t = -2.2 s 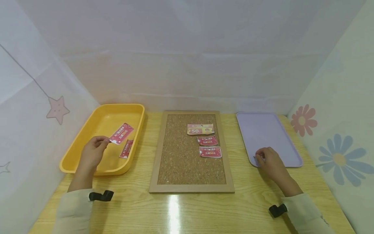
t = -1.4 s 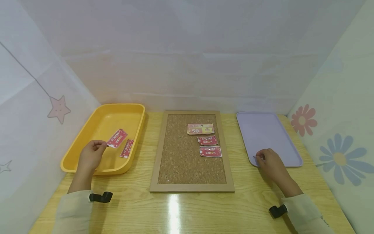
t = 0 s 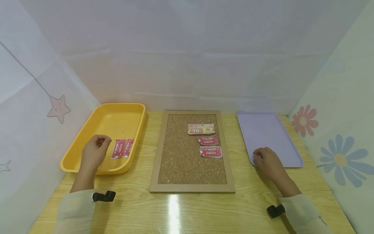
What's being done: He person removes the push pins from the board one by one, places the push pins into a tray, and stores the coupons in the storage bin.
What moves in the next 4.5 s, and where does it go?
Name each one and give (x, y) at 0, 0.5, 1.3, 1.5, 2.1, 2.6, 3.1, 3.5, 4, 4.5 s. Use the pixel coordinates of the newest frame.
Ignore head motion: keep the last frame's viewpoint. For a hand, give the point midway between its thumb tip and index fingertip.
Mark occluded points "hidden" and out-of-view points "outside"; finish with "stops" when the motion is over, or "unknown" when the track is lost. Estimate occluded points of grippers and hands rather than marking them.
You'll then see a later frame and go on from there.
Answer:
left hand: (104, 138) (121, 135) (161, 140) (168, 141) (178, 142) (186, 142) (191, 145) (195, 147) stops
right hand: (249, 155) (242, 152) (228, 150) (227, 150) (223, 148) (220, 147) (217, 146) (215, 147) (211, 148) (207, 148)

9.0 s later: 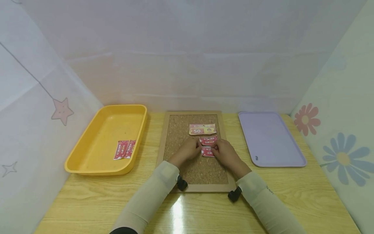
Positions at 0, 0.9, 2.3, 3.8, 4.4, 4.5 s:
red coupon: (209, 151) (209, 151) (210, 150) (186, 137) (163, 132) (160, 131)
small push pin: hidden hidden hidden (234, 146) (251, 147) (252, 147)
left hand: (196, 147) (196, 147) (195, 146) (169, 136) (146, 133) (143, 133)
right hand: (207, 149) (207, 149) (209, 145) (229, 146) (246, 148) (248, 148)

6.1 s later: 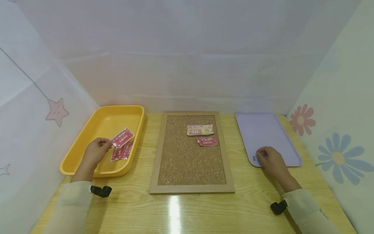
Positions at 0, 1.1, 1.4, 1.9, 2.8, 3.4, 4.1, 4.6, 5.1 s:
red coupon: (122, 138) (120, 143) (122, 149) stops
left hand: (106, 141) (104, 142) (102, 141) (118, 132) (165, 134) (185, 137) (191, 140) stops
right hand: (253, 154) (254, 154) (253, 152) (246, 148) (225, 142) (215, 138) (207, 135) (204, 137) (202, 139)

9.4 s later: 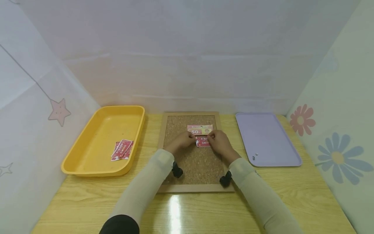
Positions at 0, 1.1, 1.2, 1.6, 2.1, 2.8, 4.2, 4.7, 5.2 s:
red coupon: (203, 142) (200, 140) (198, 139) (188, 136) (168, 130) (137, 127) (122, 140) (122, 142) (123, 145)
small push pin: hidden (217, 137) (219, 137) (226, 141) (239, 143) (251, 146) (256, 153) (256, 153) hidden
left hand: (190, 141) (184, 137) (183, 137) (173, 135) (152, 130) (121, 130) (107, 142) (105, 142) (120, 129)
right hand: (203, 137) (212, 139) (214, 140) (221, 142) (234, 144) (246, 147) (252, 154) (252, 153) (245, 143)

